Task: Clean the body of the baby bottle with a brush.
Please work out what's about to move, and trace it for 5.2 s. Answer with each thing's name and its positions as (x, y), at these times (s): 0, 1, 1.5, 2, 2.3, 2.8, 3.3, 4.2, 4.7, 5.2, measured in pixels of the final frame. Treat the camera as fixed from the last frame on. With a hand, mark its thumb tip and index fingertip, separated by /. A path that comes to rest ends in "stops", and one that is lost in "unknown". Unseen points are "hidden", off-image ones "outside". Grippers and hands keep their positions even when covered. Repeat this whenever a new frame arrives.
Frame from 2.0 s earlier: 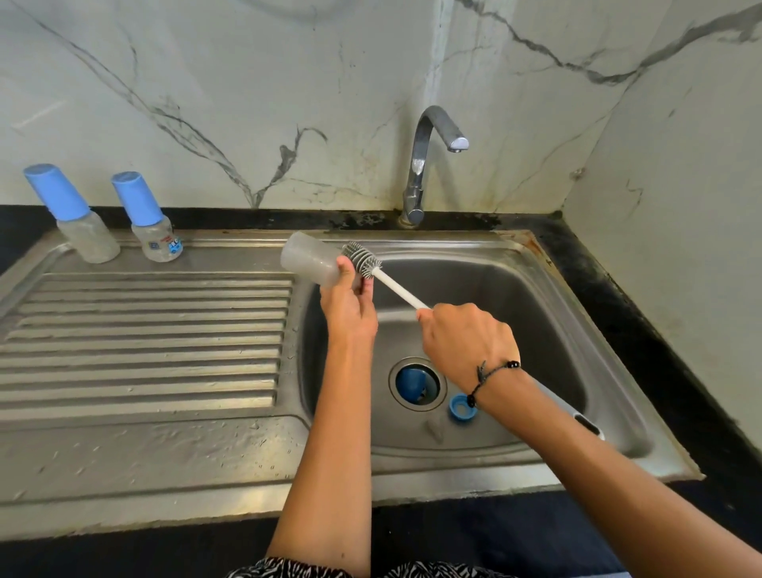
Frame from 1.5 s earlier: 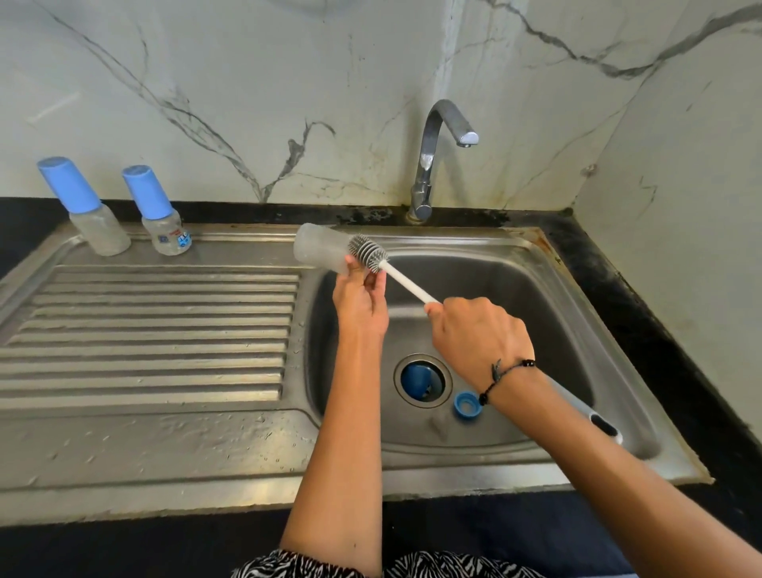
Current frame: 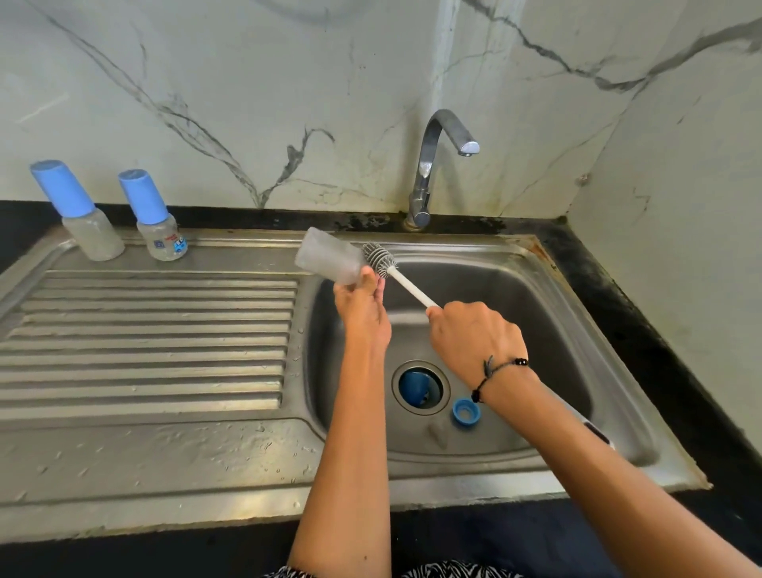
clear uncapped baby bottle body: (331, 257) (342, 257) (330, 270) (339, 256) (334, 265) (340, 267) (346, 261) (349, 268) (332, 271) (352, 261)
bottle brush with white stem and grey handle: (425, 301) (419, 276) (415, 298) (426, 285) (427, 302) (419, 284) (429, 290) (429, 293) (436, 317) (437, 301)
left hand: (373, 268)/(364, 262) (377, 262)/(371, 252) (364, 266)/(363, 262) (376, 259)/(365, 251) (365, 259)/(372, 254) (372, 261)/(368, 254) (374, 266)/(370, 259) (375, 266)/(387, 257) (360, 262)/(379, 256) (379, 267)/(393, 264)
right hand: (435, 302)/(447, 335) (427, 273)/(434, 292) (425, 295)/(435, 323) (431, 282)/(441, 310) (436, 301)/(450, 332) (426, 281)/(434, 305) (436, 288)/(447, 315) (436, 291)/(446, 311) (438, 310)/(455, 340) (454, 330)/(469, 330)

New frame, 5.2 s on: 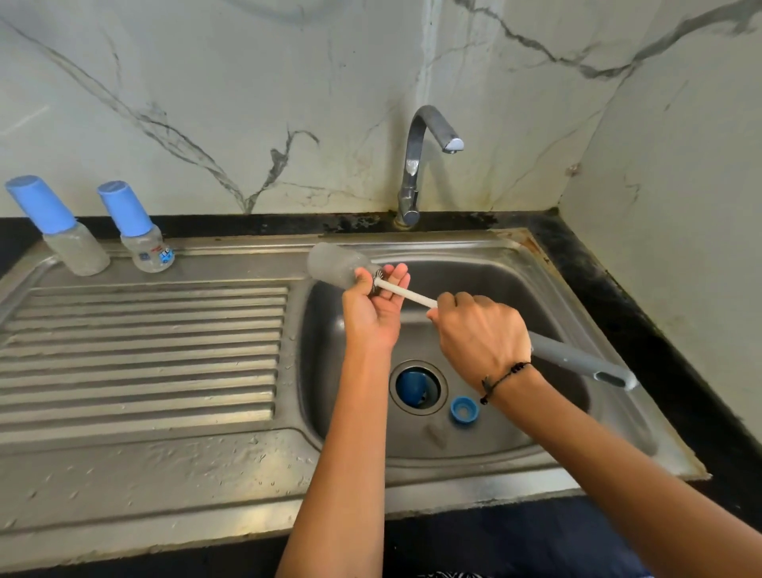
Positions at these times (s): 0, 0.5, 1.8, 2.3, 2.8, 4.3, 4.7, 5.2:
clear uncapped baby bottle body: (341, 266) (313, 291) (335, 255) (345, 227) (330, 257) (338, 239) (325, 259) (335, 286)
bottle brush with white stem and grey handle: (427, 303) (406, 324) (418, 312) (392, 283) (406, 321) (407, 304) (393, 314) (422, 346)
left hand: (368, 270)/(382, 266) (329, 277)/(349, 284) (355, 259)/(371, 263) (371, 239)/(388, 243) (365, 257)/(373, 268) (370, 251)/(379, 258) (351, 255)/(375, 263) (359, 278)/(375, 285)
right hand: (447, 331)/(461, 332) (443, 328)/(434, 316) (443, 360)/(445, 349) (401, 285)/(405, 303) (409, 317)/(421, 333) (423, 308)/(420, 304) (404, 320)/(399, 334) (430, 345)/(440, 365)

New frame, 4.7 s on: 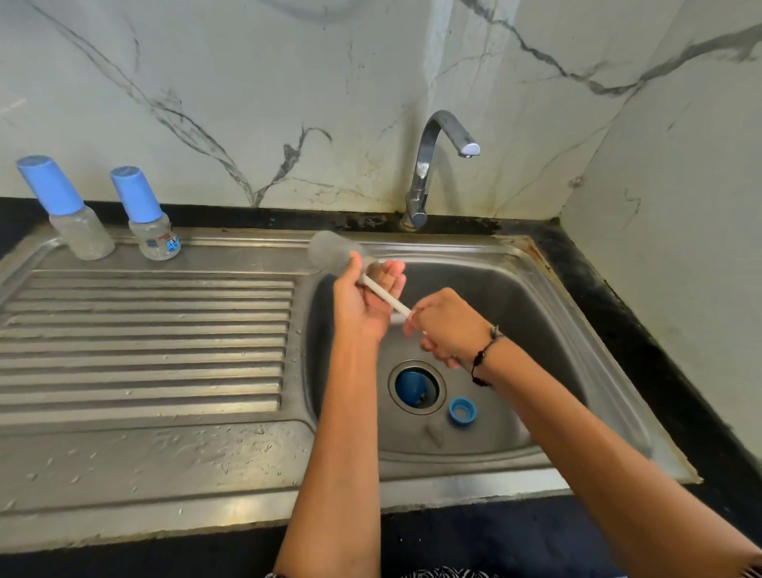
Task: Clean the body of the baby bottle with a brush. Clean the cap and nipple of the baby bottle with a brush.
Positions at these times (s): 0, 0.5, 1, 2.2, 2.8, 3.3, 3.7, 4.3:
clear uncapped baby bottle body: (337, 255) (344, 283) (348, 298) hidden (413, 414) stops
bottle brush with white stem and grey handle: (405, 311) (432, 343) (472, 337) (464, 368) (483, 365) (456, 325) (439, 337) (431, 302)
blue bottle screw ring cap: (462, 411) (462, 411) (462, 411) (462, 411) (427, 369) (396, 333) (368, 305) (376, 257)
left hand: (364, 252)/(388, 261) (370, 275)/(384, 283) (378, 302)/(380, 321) (392, 404)/(370, 381) (471, 399)/(466, 387) (394, 317)/(396, 323) (360, 292)/(371, 293) (367, 246)/(395, 242)
right hand: (415, 317)/(410, 332) (441, 343)/(450, 363) (485, 337)/(489, 347) (477, 372)/(478, 377) (488, 367)/(491, 365) (465, 326)/(472, 344) (450, 330)/(463, 351) (433, 296)/(455, 327)

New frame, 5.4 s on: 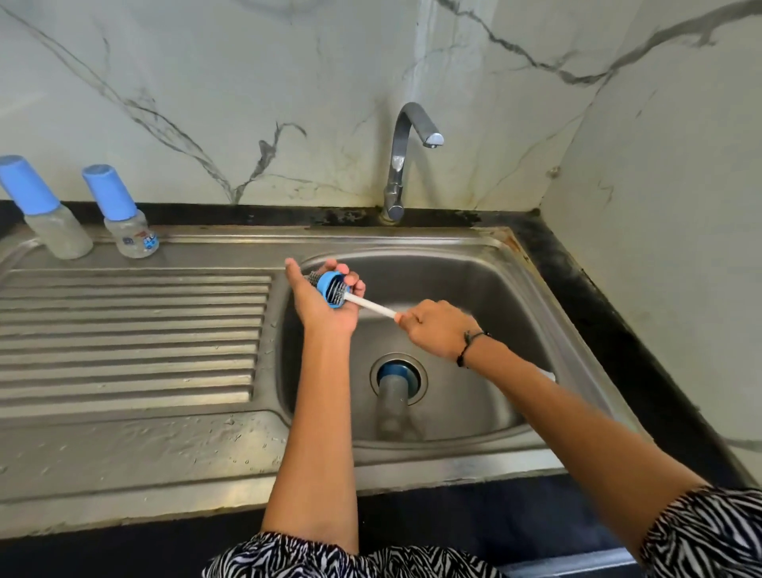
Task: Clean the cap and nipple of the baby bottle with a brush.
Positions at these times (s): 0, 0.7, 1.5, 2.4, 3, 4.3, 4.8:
bottle brush with white stem and grey handle: (392, 315) (390, 332) (393, 324) (399, 310) (387, 331) (394, 327) (399, 316)
blue bottle screw ring cap: (332, 288) (339, 300) (340, 294) (356, 279) (332, 311) (337, 311) (323, 272)
left hand: (293, 258)/(336, 266) (300, 285)/(348, 266) (309, 282)/(344, 273) (357, 259)/(350, 256) (334, 300)/(335, 303) (337, 303)/(337, 303) (319, 250)/(323, 251)
right hand: (396, 309)/(413, 337) (393, 329)/(406, 356) (396, 322)/(406, 338) (403, 303)/(414, 321) (418, 337)/(416, 332) (423, 324)/(419, 326) (410, 321)/(399, 340)

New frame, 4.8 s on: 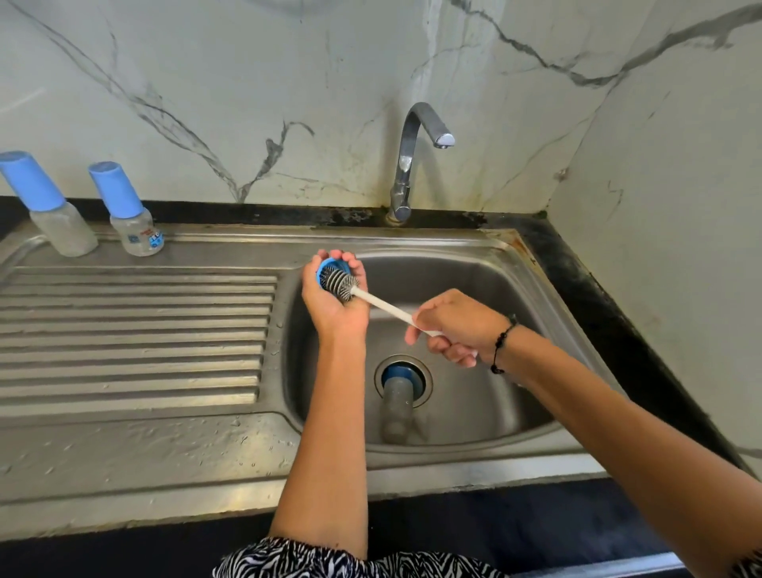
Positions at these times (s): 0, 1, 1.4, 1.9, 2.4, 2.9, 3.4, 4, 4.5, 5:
bottle brush with white stem and grey handle: (408, 318) (398, 320) (392, 338) (445, 344) (440, 356) (431, 361) (438, 365) (465, 367) (471, 351) (436, 342)
blue bottle screw ring cap: (332, 273) (342, 284) (354, 313) (358, 327) (369, 385) (369, 410) stops
clear silicone bottle nipple: (420, 430) (420, 430) (420, 430) (420, 430) (420, 430) (420, 430) (420, 430) hidden hidden (359, 328)
left hand: (327, 250)/(332, 251) (347, 251)/(350, 247) (353, 309)/(354, 310) (370, 304)/(361, 317) (380, 373)/(369, 380) (370, 404)/(370, 400) (371, 377)/(369, 371) (437, 416)/(447, 407) (425, 360)/(423, 375) (367, 323)/(375, 321)
right hand: (419, 323)/(408, 343) (404, 318)/(397, 347) (419, 334)/(411, 330) (463, 337)/(458, 342) (448, 349)/(453, 352) (438, 355)/(444, 357) (446, 358)/(451, 360) (482, 363)/(479, 365) (488, 350)/(488, 354) (446, 335)/(447, 339)

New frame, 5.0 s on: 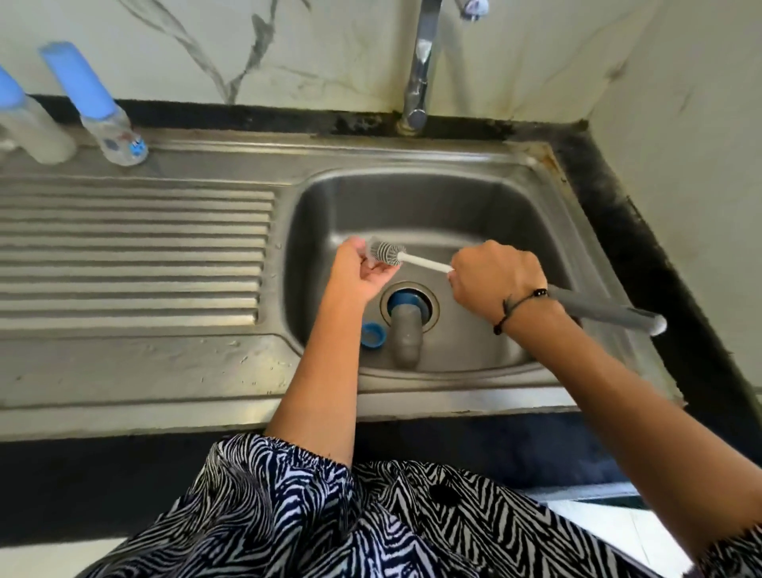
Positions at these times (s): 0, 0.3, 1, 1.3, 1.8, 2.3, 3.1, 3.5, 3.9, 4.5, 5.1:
bottle brush with white stem and grey handle: (445, 269) (417, 257) (438, 229) (425, 238) (435, 230) (427, 240) (427, 238) (430, 264) (452, 270) (438, 274) (441, 278)
clear silicone bottle nipple: (364, 253) (379, 250) (342, 201) (351, 185) (339, 199) (355, 190) hidden hidden (352, 227) hidden hidden
left hand: (372, 247)/(381, 246) (377, 239)/(386, 242) (377, 182)/(381, 192) (363, 171)/(362, 161) (372, 189)/(373, 188) (364, 175)/(368, 177) (356, 198)/(357, 192) (358, 212)/(359, 209) (366, 223)/(350, 225) (367, 301)/(356, 279) (365, 305)/(355, 282)
right hand: (456, 262)/(458, 267) (443, 263)/(439, 271) (452, 238)/(455, 238) (434, 239)/(420, 257) (449, 243)/(460, 237) (435, 239)/(434, 262) (444, 254)/(453, 247) (436, 263)/(429, 286) (454, 267)/(461, 284) (443, 272)/(458, 286) (444, 278)/(458, 294)

